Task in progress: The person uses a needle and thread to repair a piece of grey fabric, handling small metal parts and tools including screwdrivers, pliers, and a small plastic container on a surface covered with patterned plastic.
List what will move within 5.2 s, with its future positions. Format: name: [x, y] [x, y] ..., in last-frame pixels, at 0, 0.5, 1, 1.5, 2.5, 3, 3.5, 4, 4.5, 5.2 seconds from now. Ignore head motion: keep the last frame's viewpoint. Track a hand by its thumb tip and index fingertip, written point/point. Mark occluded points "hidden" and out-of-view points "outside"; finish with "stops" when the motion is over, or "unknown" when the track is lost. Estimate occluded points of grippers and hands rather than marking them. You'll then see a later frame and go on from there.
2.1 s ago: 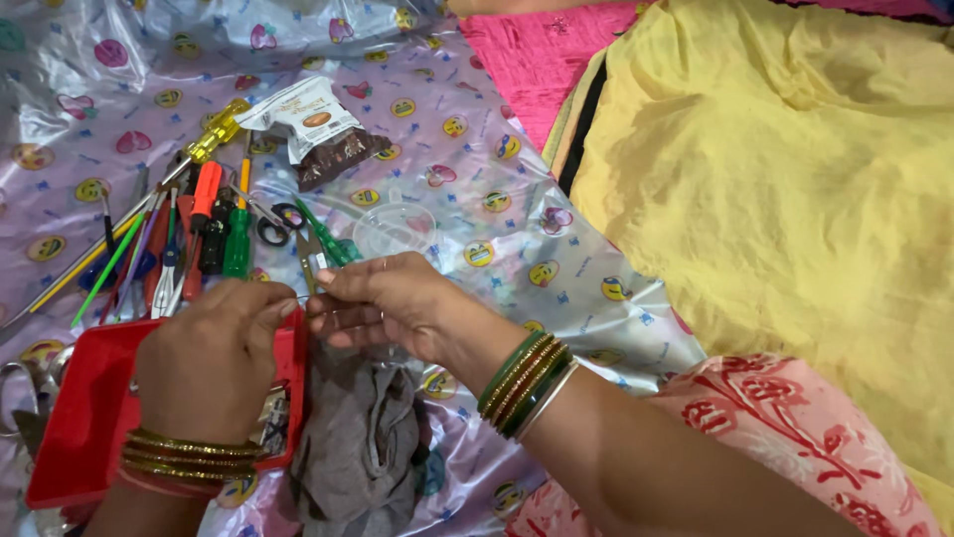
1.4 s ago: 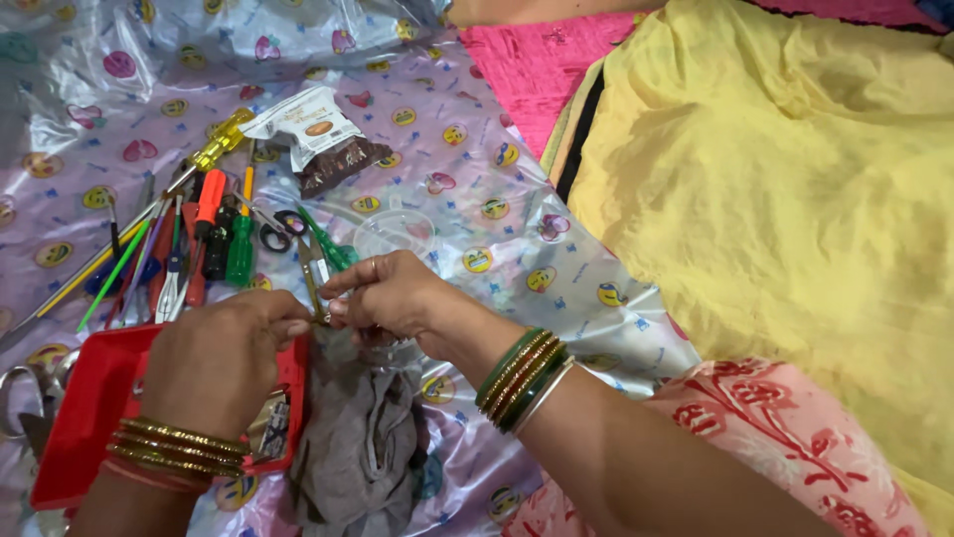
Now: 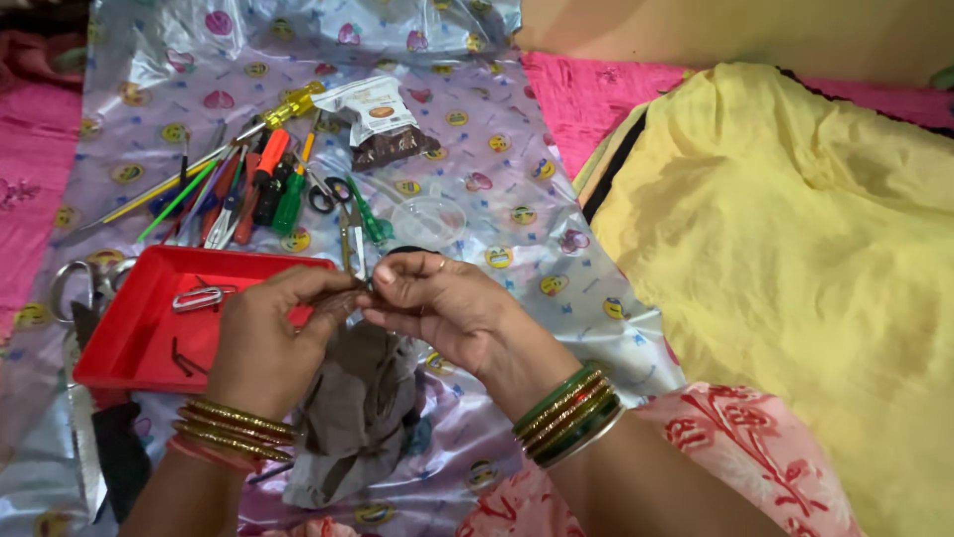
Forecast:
thin black thread with needle: [367, 288] [381, 291] [389, 305] [387, 299] [387, 318] [368, 321] [367, 308] [380, 304] [365, 299] [370, 305]
left hand: [346, 304]/[345, 279] [386, 319]/[399, 323] [387, 328]/[390, 336] [376, 325]/[368, 308] [362, 340]/[371, 320] [340, 321]/[350, 312] [338, 307]/[344, 295] [360, 313]/[364, 305] [359, 295]/[349, 290] [356, 323]/[353, 314]
right hand: [384, 280]/[378, 273] [416, 272]/[413, 264] [398, 282]/[400, 276] [403, 275]/[399, 295] [404, 314]/[402, 305] [394, 329]/[385, 322] [388, 280]/[390, 284] [383, 295]/[385, 306] [378, 283]/[374, 304] [389, 297]/[384, 288]

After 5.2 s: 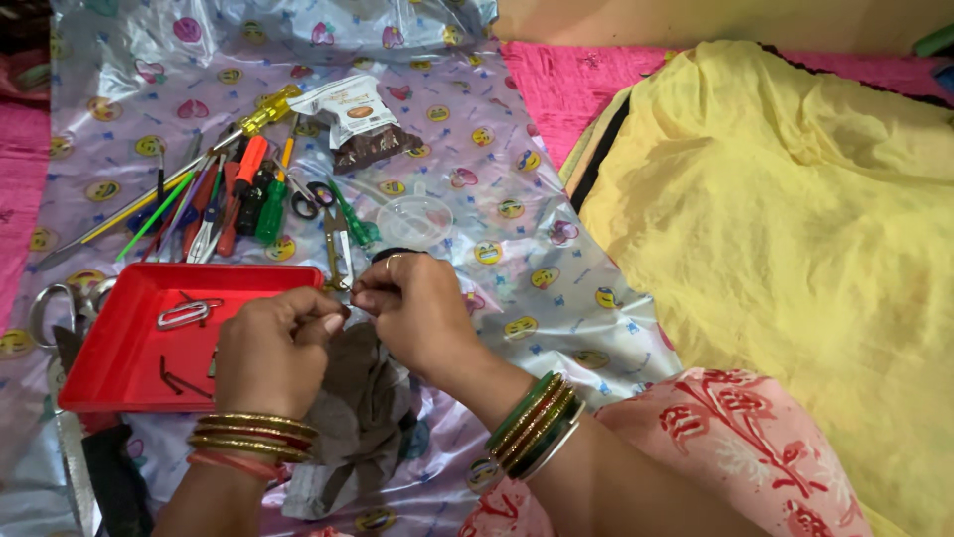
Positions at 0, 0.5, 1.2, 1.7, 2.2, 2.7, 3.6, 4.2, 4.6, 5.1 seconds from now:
thin black thread with needle: [349, 303] [351, 294] [360, 304] [352, 292] [373, 293] [371, 294] [342, 297] [329, 295] [333, 319] [353, 286]
left hand: [336, 321]/[332, 312] [333, 307]/[337, 291] [342, 322]/[338, 318] [321, 319]/[329, 326] [334, 351]/[332, 363] [343, 349]/[341, 370] [317, 304]/[314, 277] [296, 304]/[304, 297] [322, 318]/[329, 308] [340, 311]/[338, 312]
right hand: [368, 294]/[363, 285] [363, 284]/[363, 303] [376, 286]/[387, 286] [375, 272]/[378, 279] [394, 259]/[396, 266] [388, 269]/[384, 265] [358, 297]/[356, 291] [343, 335]/[332, 303] [347, 332]/[358, 332] [364, 274]/[364, 286]

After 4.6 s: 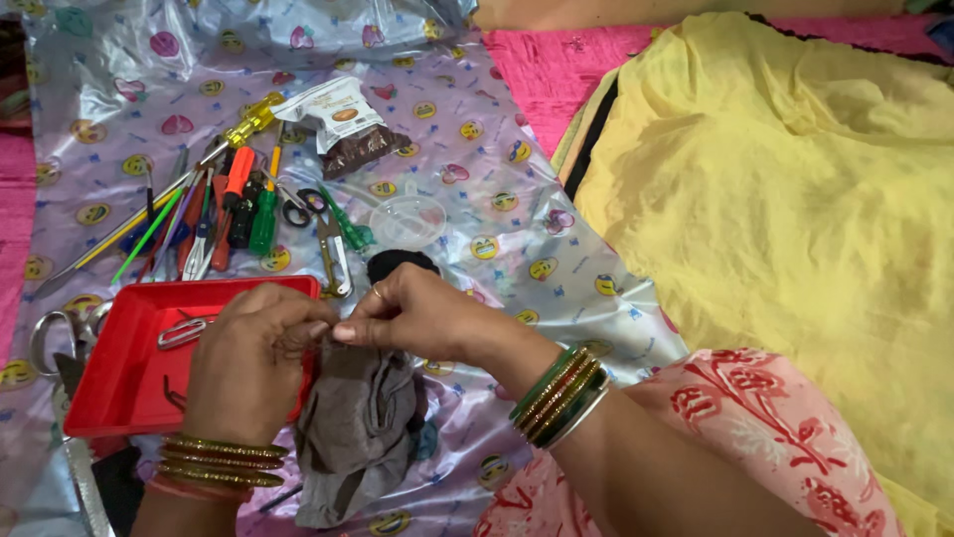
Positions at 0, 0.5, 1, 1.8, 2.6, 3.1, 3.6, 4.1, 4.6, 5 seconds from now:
thin black thread with needle: [331, 325] [349, 291] [342, 295] [349, 303] [349, 318] [324, 319] [318, 313] [321, 320] [320, 311] [330, 294]
left hand: [320, 325]/[325, 314] [337, 317]/[336, 318] [331, 327]/[326, 328] [353, 333]/[338, 336] [312, 327]/[333, 296] [298, 319]/[308, 308] [306, 320]/[303, 309] [312, 324]/[312, 319] [311, 315]/[306, 305] [321, 321]/[326, 333]
right hand: [345, 337]/[358, 337] [359, 278]/[360, 290] [357, 280]/[363, 296] [362, 289]/[367, 284] [384, 326]/[370, 316] [339, 344]/[335, 334] [343, 330]/[332, 310] [340, 334]/[317, 311] [338, 322]/[322, 317] [345, 290]/[333, 298]

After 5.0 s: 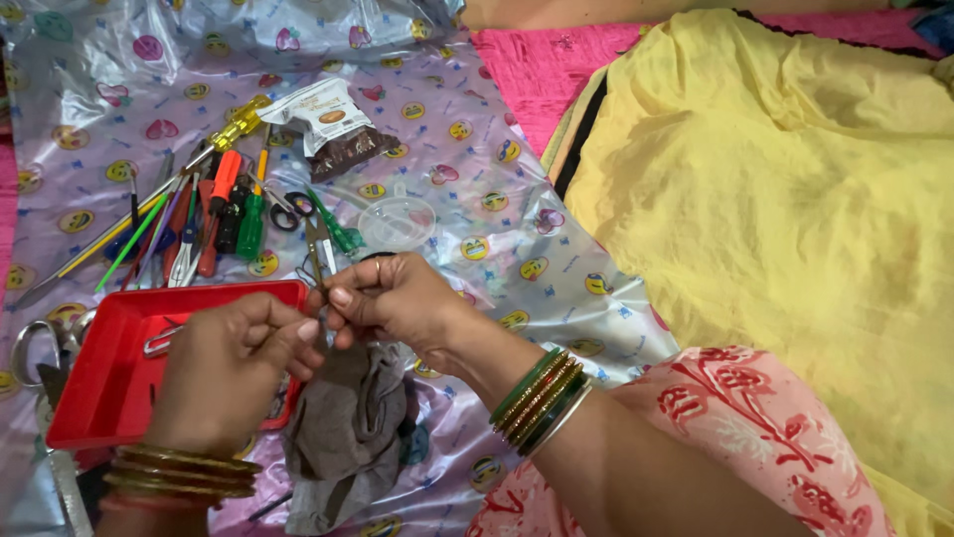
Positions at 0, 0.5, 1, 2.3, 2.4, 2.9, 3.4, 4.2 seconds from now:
thin black thread with needle: [317, 298] [303, 297] [340, 277] [310, 285] [310, 290] [333, 306] stops
left hand: [308, 327]/[314, 339] [282, 329]/[293, 336] [323, 326]/[320, 345] [314, 318]/[309, 312] [322, 317]/[313, 312] [339, 328]/[325, 316] [331, 328]/[337, 323] [320, 323]/[325, 326]
right hand: [332, 294]/[320, 302] [333, 311]/[314, 309] [349, 289]/[344, 285] [330, 315]/[326, 317] [330, 308]/[327, 312] [338, 311]/[341, 312] [339, 316]/[339, 312] [343, 302]/[348, 296]

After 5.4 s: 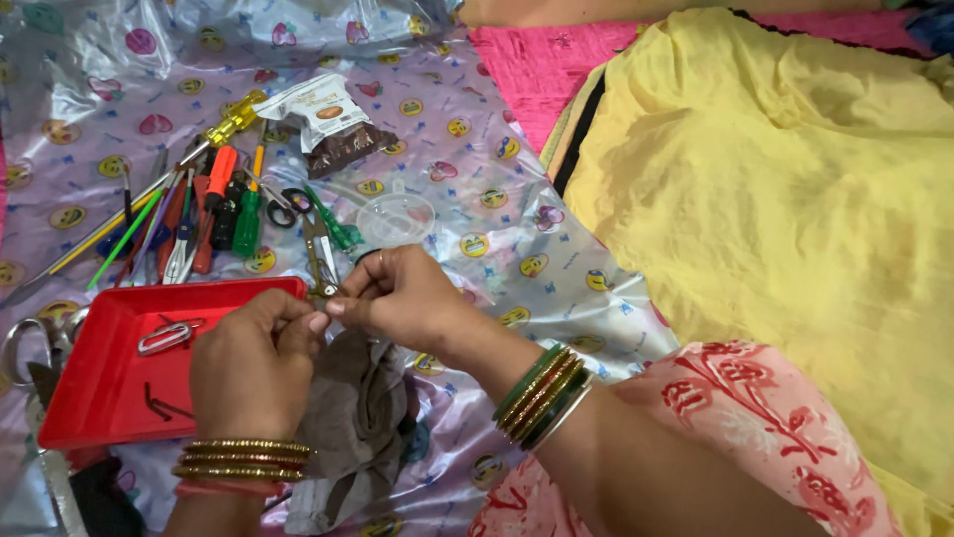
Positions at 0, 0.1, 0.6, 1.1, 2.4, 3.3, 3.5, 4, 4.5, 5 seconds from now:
thin black thread with needle: [326, 304] [328, 308] [343, 280] [340, 301] [347, 297] [340, 306] [339, 303] [323, 300] [305, 292] [327, 323]
left hand: [320, 317]/[309, 324] [315, 312]/[310, 319] [329, 318]/[334, 316] [325, 320]/[332, 308] [323, 315]/[323, 320] [326, 341]/[311, 355] [313, 343]/[312, 351] [288, 335]/[280, 315] [309, 323]/[298, 310] [293, 324]/[297, 319]
right hand: [329, 309]/[341, 307] [330, 311]/[341, 310] [353, 284]/[357, 285] [337, 312]/[348, 314] [342, 322]/[358, 316] [354, 294]/[377, 292] [356, 294]/[378, 296] [353, 298]/[350, 282] [335, 303]/[330, 297] [359, 327]/[346, 314]

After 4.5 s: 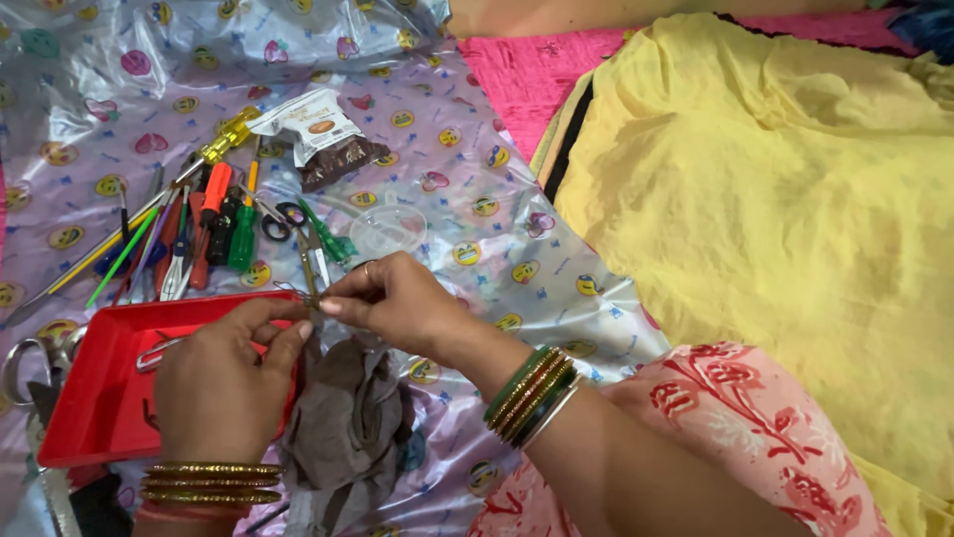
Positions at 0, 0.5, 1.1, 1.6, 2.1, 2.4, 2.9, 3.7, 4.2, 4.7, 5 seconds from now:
thin black thread with needle: [301, 298] [322, 329] [319, 359] [312, 296] [335, 310] [320, 303] [313, 303] [305, 287] [299, 278] [311, 291] [321, 313]
left hand: [304, 329]/[294, 315] [289, 330]/[293, 325] [285, 376]/[288, 381] [299, 311]/[294, 313] [324, 305]/[313, 295] [294, 315]/[291, 305] [298, 314]/[305, 300] [319, 325]/[328, 327] [322, 328]/[327, 331] [294, 325]/[303, 311] [306, 323]/[304, 318]
right hand: [330, 309]/[326, 302] [354, 332]/[342, 320] [350, 364]/[332, 359] [321, 279]/[332, 295] [342, 284]/[352, 291] [336, 298]/[329, 295] [330, 299]/[317, 286] [321, 295]/[323, 280] [321, 282]/[322, 267] [339, 280]/[328, 293] [337, 316]/[332, 316]

